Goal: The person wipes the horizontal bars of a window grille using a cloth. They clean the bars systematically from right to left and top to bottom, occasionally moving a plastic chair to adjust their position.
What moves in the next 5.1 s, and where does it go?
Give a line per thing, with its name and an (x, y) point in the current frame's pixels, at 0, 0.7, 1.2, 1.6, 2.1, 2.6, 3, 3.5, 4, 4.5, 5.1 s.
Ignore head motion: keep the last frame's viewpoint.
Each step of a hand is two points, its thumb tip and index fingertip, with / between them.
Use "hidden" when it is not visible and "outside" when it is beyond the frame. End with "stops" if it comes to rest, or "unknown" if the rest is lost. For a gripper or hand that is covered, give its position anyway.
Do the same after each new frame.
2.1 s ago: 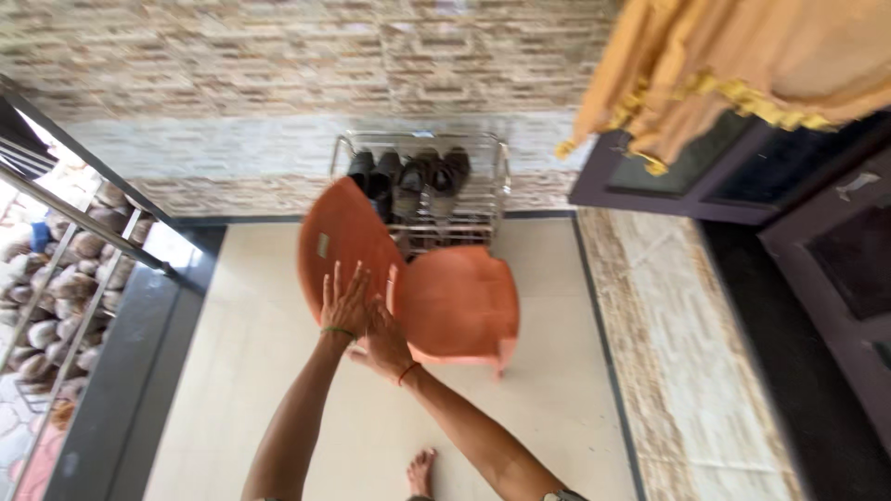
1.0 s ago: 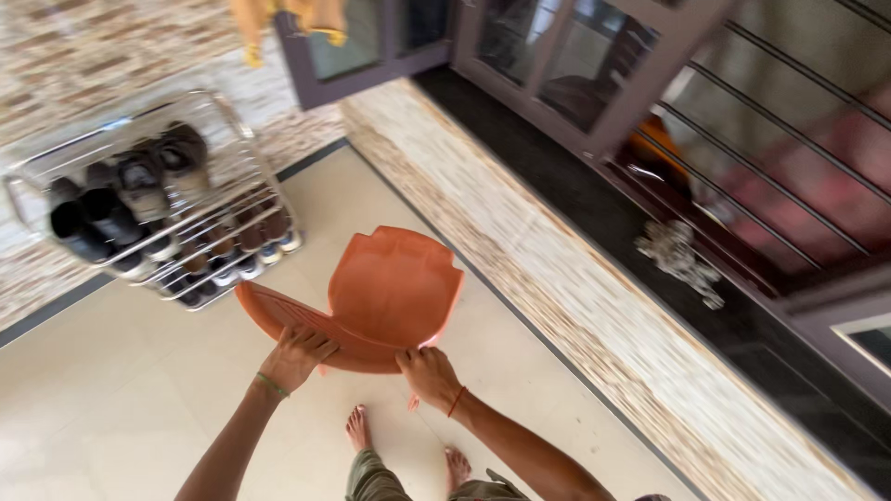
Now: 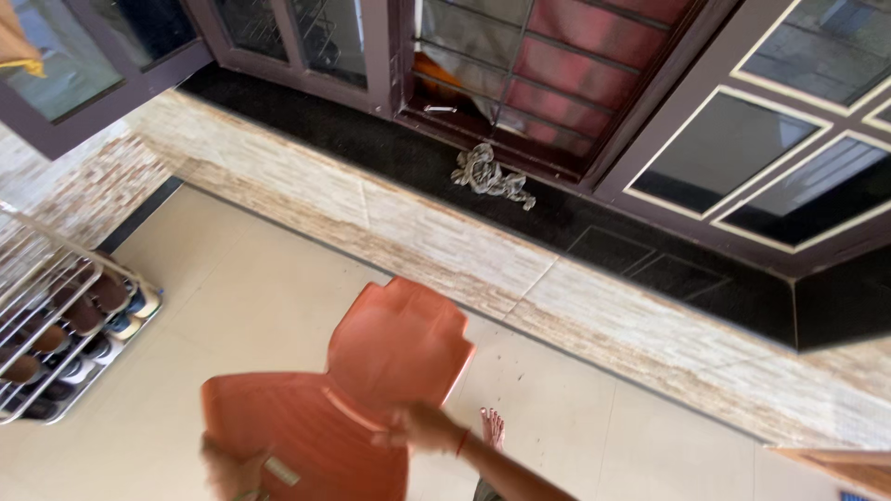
orange plastic chair: (359, 392) (428, 300) (428, 300) hidden hidden hidden hidden hidden hidden hidden hidden
grey checked cloth: (487, 175) (487, 175) (543, 76) (577, 45) (537, 64) (539, 67) (549, 61) (534, 31) outside outside outside
left hand: (299, 453)/(303, 431) (479, 293)/(469, 289) (387, 210)/(371, 204) outside outside outside (496, 24)/outside (528, 43)/(524, 38) outside outside outside
right hand: (390, 436)/(398, 426) (493, 197)/(492, 174) (594, 8)/outside outside (584, 14)/(588, 20) (584, 25)/(584, 29) (582, 23)/(585, 23) outside (598, 8)/outside outside outside

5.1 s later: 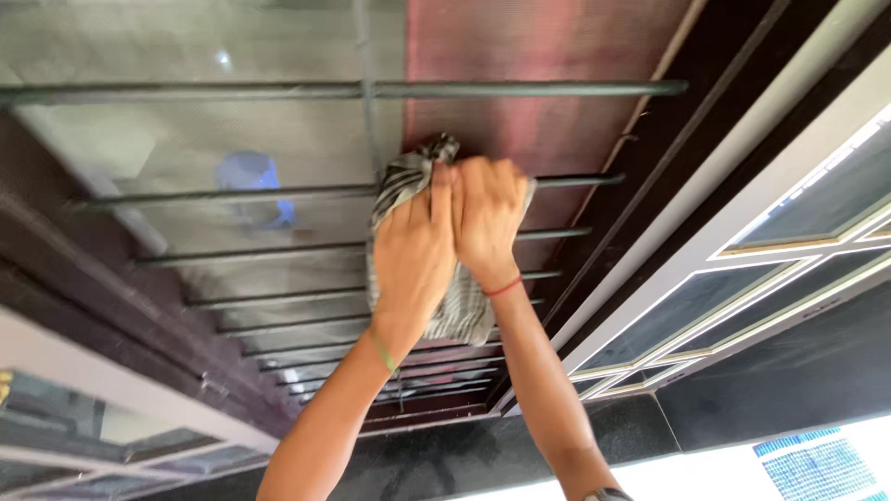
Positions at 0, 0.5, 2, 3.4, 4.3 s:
grey checked cloth: (445, 248) (448, 254) (457, 248) (456, 230) (486, 217)
left hand: (447, 207)/(444, 164) (428, 239)/(415, 195) (456, 204)/(452, 174) (436, 199)/(436, 158) (474, 166)/(464, 158)
right hand: (457, 184)/(463, 182) (457, 189)/(460, 186) (468, 187)/(471, 176) (447, 209)/(465, 166) (497, 162)/(492, 150)

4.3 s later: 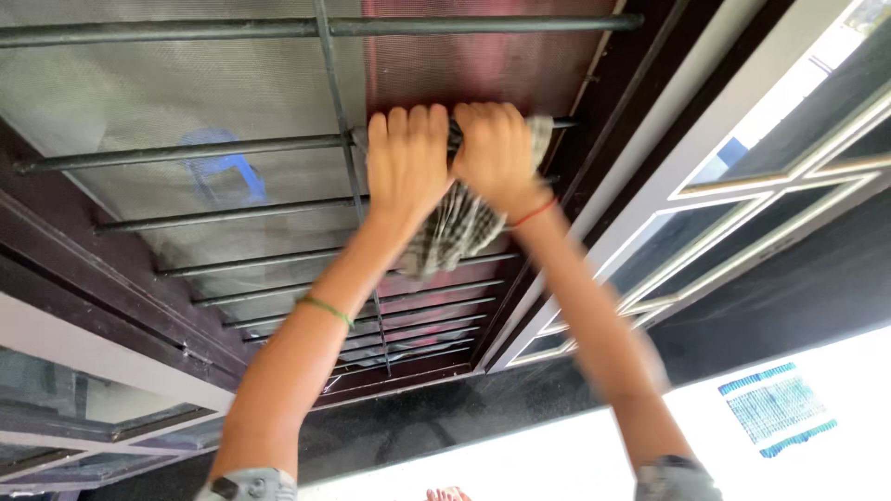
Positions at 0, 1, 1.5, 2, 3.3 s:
grey checked cloth: (457, 195) (456, 206) (544, 182) (534, 210) (556, 84)
left hand: (441, 140)/(430, 132) (422, 190)/(433, 137) (506, 182)/(548, 140) (528, 210)/(541, 189) (657, 56)/outside
right hand: (468, 135)/(461, 122) (452, 187)/(466, 135) (540, 162)/(578, 123) (620, 231)/(612, 228) (529, 74)/(553, 43)

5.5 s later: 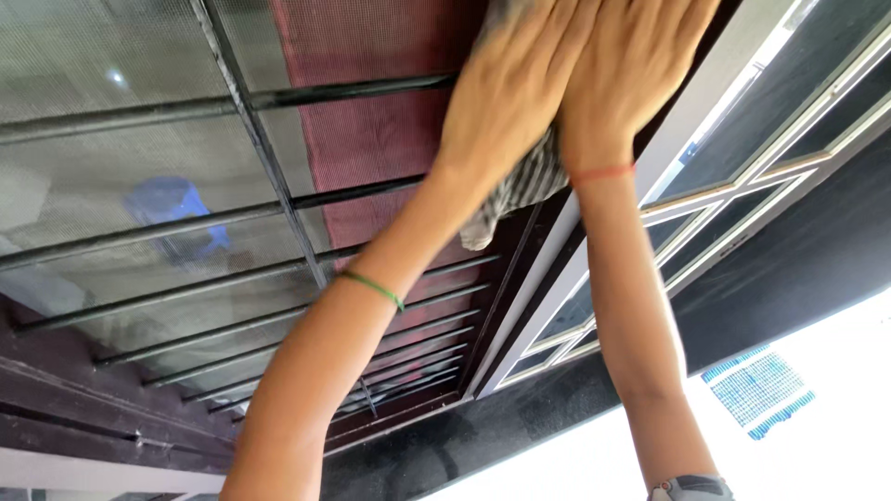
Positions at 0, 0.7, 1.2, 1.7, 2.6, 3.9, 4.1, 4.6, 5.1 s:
grey checked cloth: (529, 146) (495, 261) (492, 368) (546, 185) (596, 149) (404, 140) (521, 155) (308, 155) (330, 171)
left hand: (555, 80)/(576, 12) (489, 298)/(495, 259) (471, 326)/(474, 310) (556, 102)/(564, 11) (546, 111)/(633, 53) (424, 146)/(439, 87) (526, 117)/(553, 61) (279, 120)/(276, 66) (285, 118)/(265, 42)
right hand: (612, 5)/outside (506, 265)/(528, 244) (533, 325)/(547, 308) unknown

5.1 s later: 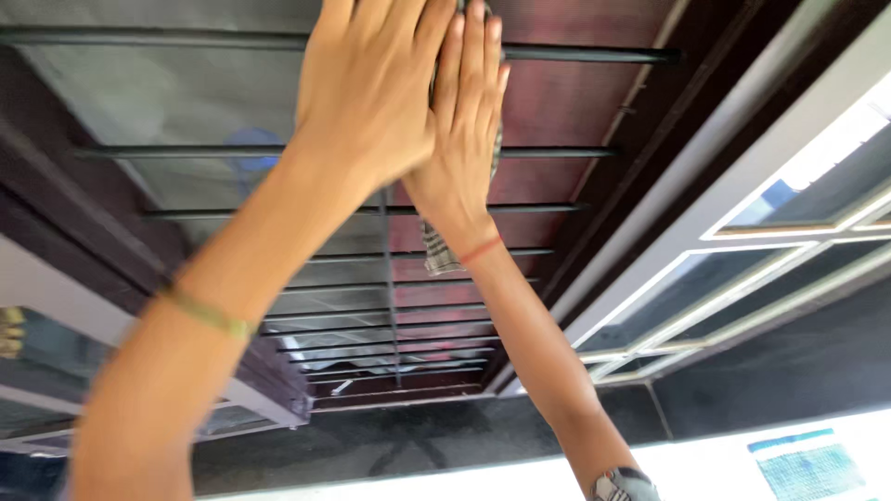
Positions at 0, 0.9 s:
grey checked cloth: (452, 132) (506, 126)
left hand: (426, 78)/(427, 8) (459, 140)/(441, 52)
right hand: (400, 103)/(447, 31) (437, 51)/(452, 13)

